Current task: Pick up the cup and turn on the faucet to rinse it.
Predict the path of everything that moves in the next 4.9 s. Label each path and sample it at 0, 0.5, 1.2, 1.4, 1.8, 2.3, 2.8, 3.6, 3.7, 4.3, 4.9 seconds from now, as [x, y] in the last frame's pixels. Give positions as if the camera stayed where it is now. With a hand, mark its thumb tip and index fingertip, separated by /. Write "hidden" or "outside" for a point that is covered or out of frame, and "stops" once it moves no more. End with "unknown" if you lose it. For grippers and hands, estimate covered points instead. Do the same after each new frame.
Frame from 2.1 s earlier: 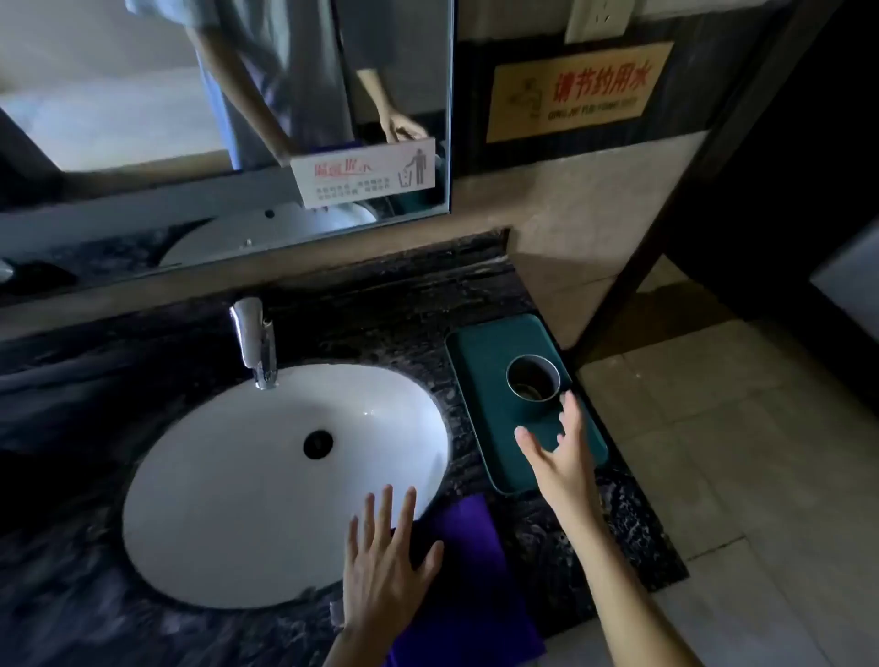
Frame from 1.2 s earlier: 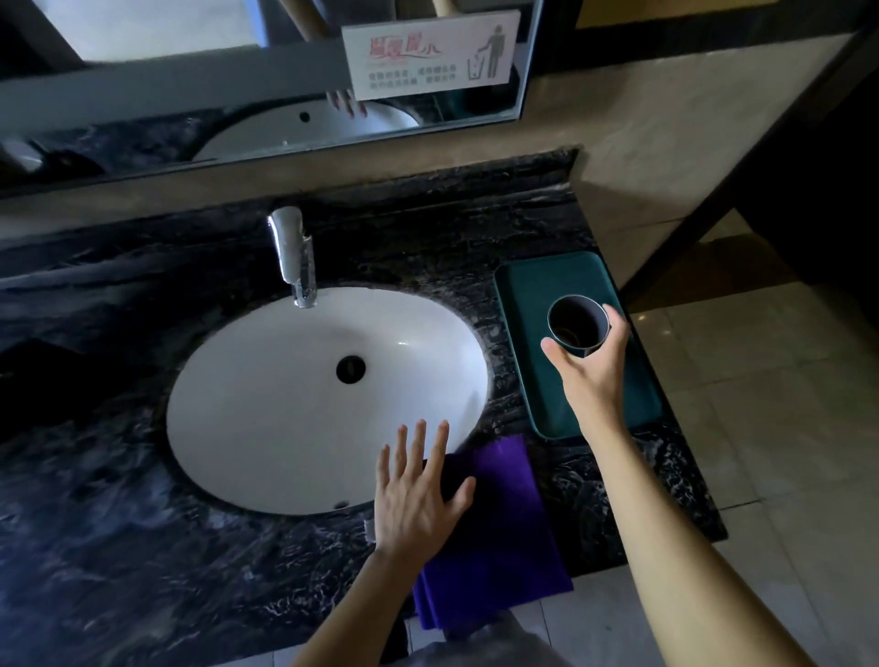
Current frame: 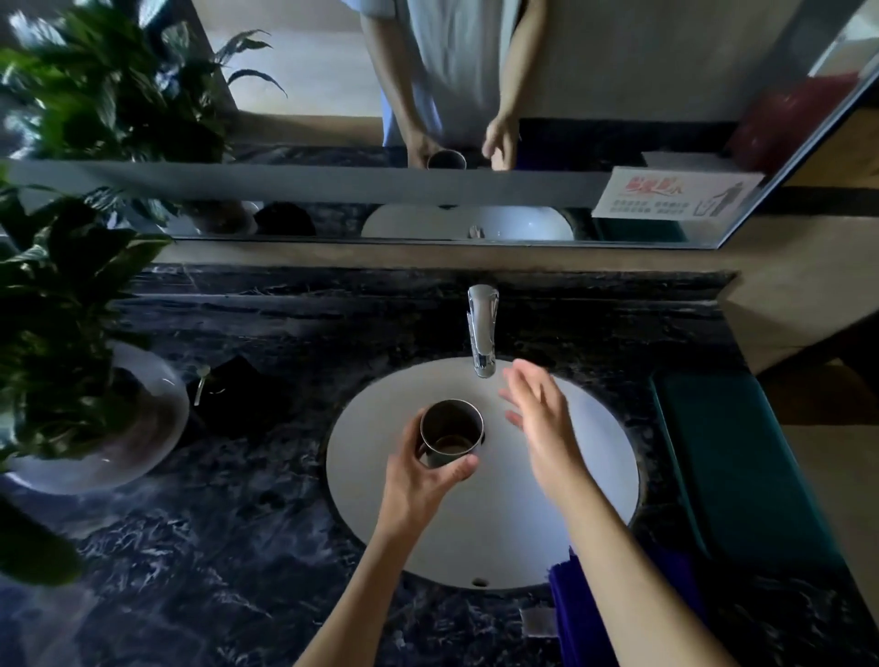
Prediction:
dark green metal cup: [450, 433] [437, 406] [446, 407] [449, 407] [454, 409] [475, 393] [479, 400] [474, 396] [477, 396] [483, 398] [470, 406]
left hand: [476, 458]/[443, 413] [458, 430]/[434, 389] [468, 430]/[440, 393] [468, 430]/[442, 392] [473, 431]/[447, 397] [492, 413]/[470, 379] [494, 420]/[475, 386] [492, 415]/[471, 381] [495, 418]/[474, 382] [481, 401]/[478, 398] [463, 383]/[482, 408]
right hand: [509, 374]/[509, 364] [485, 336]/[478, 355] [486, 322]/[486, 335] [485, 321]/[489, 333] [488, 317]/[488, 334] [513, 409]/[504, 406] [498, 395]/[486, 394] [516, 406]/[512, 403] [518, 403]/[516, 398] [506, 392]/[497, 391] [489, 386]/[482, 415]

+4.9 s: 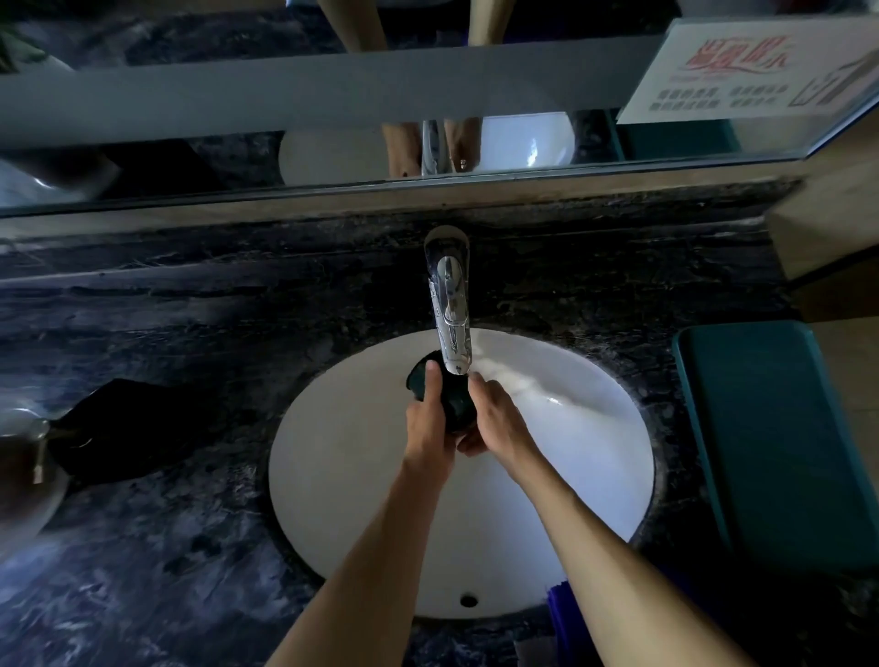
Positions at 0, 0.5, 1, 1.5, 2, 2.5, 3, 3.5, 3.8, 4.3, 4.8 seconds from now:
left hand: [433, 365]/[461, 389] [439, 361]/[467, 384] [451, 363]/[467, 384] [433, 365]/[463, 372] [424, 380]/[459, 395] [422, 387]/[455, 398] [436, 372]/[463, 386] [432, 373]/[464, 374] [449, 364]/[462, 376] [436, 367]/[457, 381] [470, 400]/[444, 370]
right hand: [466, 371]/[461, 400] [472, 376]/[459, 392] [457, 368]/[455, 374] [455, 366]/[455, 369] [448, 375]/[456, 379] [456, 377]/[456, 387] [474, 371]/[462, 389] [468, 361]/[449, 366] [462, 368]/[456, 374] [467, 368]/[450, 395] [473, 375]/[450, 382]

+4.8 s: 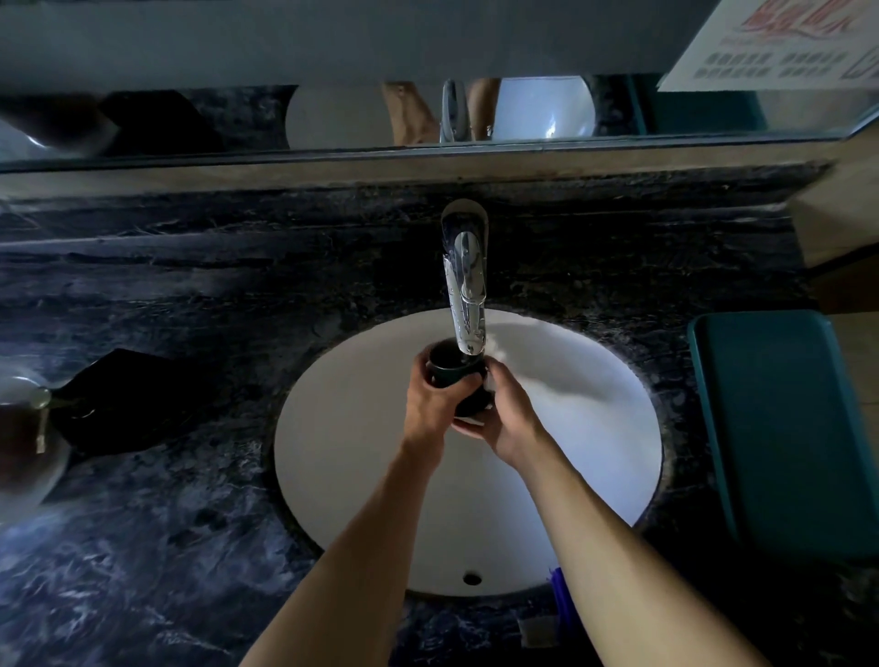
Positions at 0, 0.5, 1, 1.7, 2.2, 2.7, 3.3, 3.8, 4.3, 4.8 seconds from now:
dark green metal cup: [459, 377] [455, 373] [465, 373] [471, 366] [471, 364] [468, 365] [453, 367] [472, 378] [482, 384] [470, 394]
left hand: [479, 382]/[453, 351] [484, 396]/[453, 353] [451, 374]/[458, 360] [433, 379]/[422, 363] [440, 424]/[426, 401] [440, 421]/[418, 385] [422, 356]/[446, 358] [448, 381]/[468, 373] [451, 375]/[466, 392] [461, 364]/[463, 365]
right hand: [483, 357]/[459, 364] [468, 377]/[459, 357] [481, 380]/[473, 359] [480, 371]/[479, 352] [481, 368]/[483, 353] [483, 366]/[484, 355] [470, 371]/[474, 351] [493, 360]/[487, 356] [505, 359]/[481, 363] [489, 359]/[476, 373]

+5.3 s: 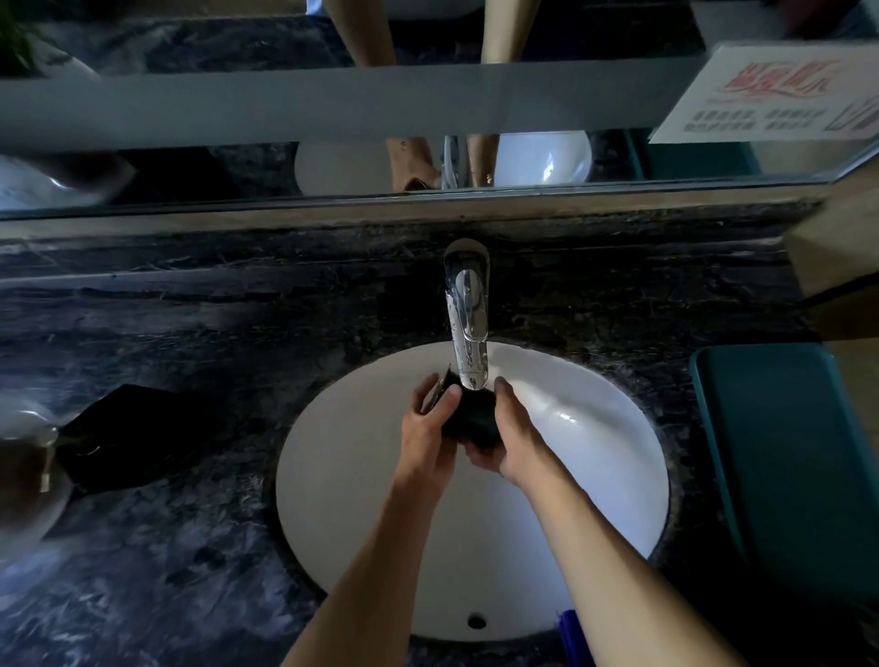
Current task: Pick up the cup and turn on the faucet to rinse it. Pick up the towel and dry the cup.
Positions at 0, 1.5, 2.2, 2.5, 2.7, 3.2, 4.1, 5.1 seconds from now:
dark green metal cup: [468, 410] [391, 459] [400, 510] [449, 532] [478, 542] [503, 571] [511, 571] [495, 553]
purple towel: [574, 640] [574, 640] [574, 640] [574, 640] [644, 666] [644, 649] [607, 550] [521, 514]
chrome faucet handle: [470, 294] [470, 303] [475, 319] stops
left hand: [459, 392]/[445, 382] [425, 482]/[383, 438] [438, 533]/[388, 484] [483, 557]/[439, 506] [513, 570]/[470, 517] [556, 614]/[484, 524] [570, 603]/[502, 509] [468, 520]/[521, 479]
right hand: [497, 383]/[466, 404] [472, 325]/[463, 354] [554, 444]/[544, 449] [641, 604]/[634, 584] [641, 665]/[654, 610] [637, 665]/[648, 610] [709, 563]/[631, 540] [571, 603]/[551, 512]

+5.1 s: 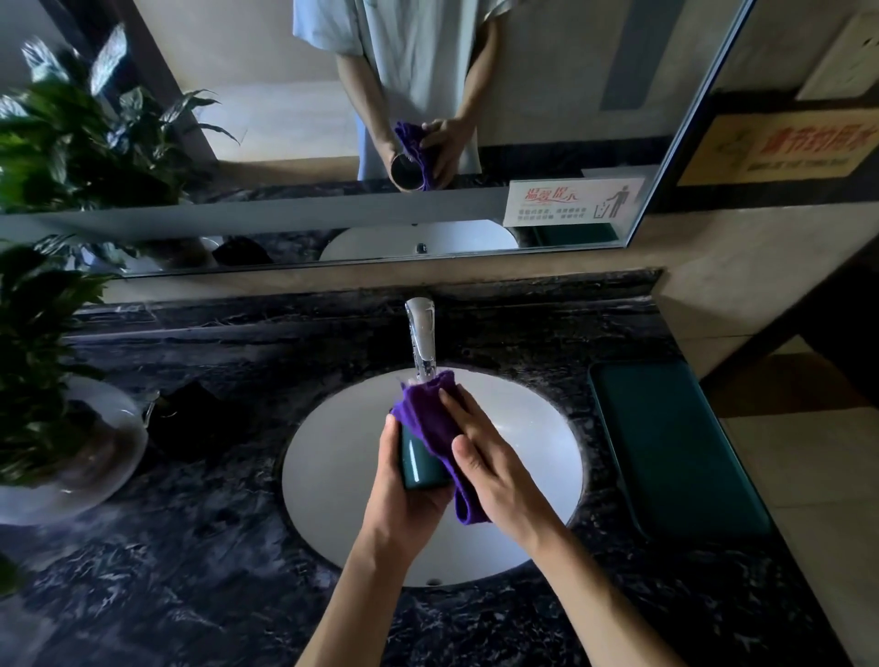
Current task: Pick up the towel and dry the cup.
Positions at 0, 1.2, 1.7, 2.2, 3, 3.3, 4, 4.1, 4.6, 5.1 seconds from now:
dark green metal cup: [423, 451] [434, 455] [440, 451] [441, 441] [456, 454] [459, 449] [461, 450] [462, 448] [466, 459] [455, 464]
purple towel: [444, 435] [487, 451] [450, 459] [474, 466] [476, 459] [475, 471] [480, 484] [480, 487] [491, 478] [487, 475]
left hand: [402, 416]/[443, 413] [413, 424]/[459, 425] [449, 431]/[452, 455] [434, 419]/[471, 438] [473, 436]/[474, 428] [450, 427]/[479, 421] [440, 423]/[483, 429] [438, 420]/[462, 422] [437, 420]/[478, 433] [445, 421]/[461, 430]
right hand: [449, 435]/[441, 391] [476, 420]/[470, 410] [423, 430]/[469, 373] [493, 414]/[487, 417] [478, 423]/[505, 389] [462, 433]/[485, 383] [490, 426]/[480, 399] [478, 438]/[489, 392] [503, 412]/[469, 419] [497, 410]/[476, 421]

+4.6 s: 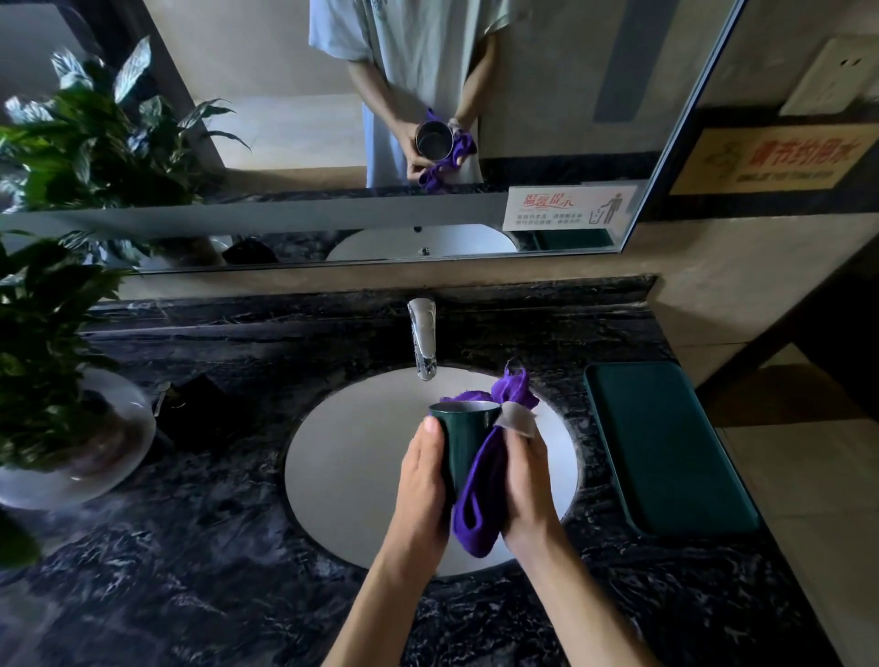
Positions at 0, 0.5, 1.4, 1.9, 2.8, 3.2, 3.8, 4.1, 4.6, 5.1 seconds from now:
dark green metal cup: [464, 446] [453, 450] [460, 447] [494, 427] [474, 417] [485, 414] [471, 401] [478, 391] [475, 409] [480, 395]
purple towel: [488, 465] [483, 462] [484, 474] [484, 471] [469, 458] [455, 450] [448, 443] [452, 433] [445, 452] [455, 430]
left hand: [437, 408]/[476, 422] [445, 408]/[460, 420] [441, 413]/[471, 409] [406, 399]/[463, 412] [463, 400]/[469, 384] [438, 389]/[466, 392] [425, 387]/[453, 412] [456, 388]/[474, 352] [428, 390]/[465, 397] [456, 389]/[451, 347]
right hand: [499, 401]/[467, 409] [494, 400]/[474, 410] [505, 391]/[470, 404] [496, 409]/[494, 399] [492, 396]/[501, 353] [511, 394]/[522, 352] [478, 402]/[506, 345] [469, 409]/[486, 353] [472, 410]/[488, 369] [467, 405]/[495, 373]

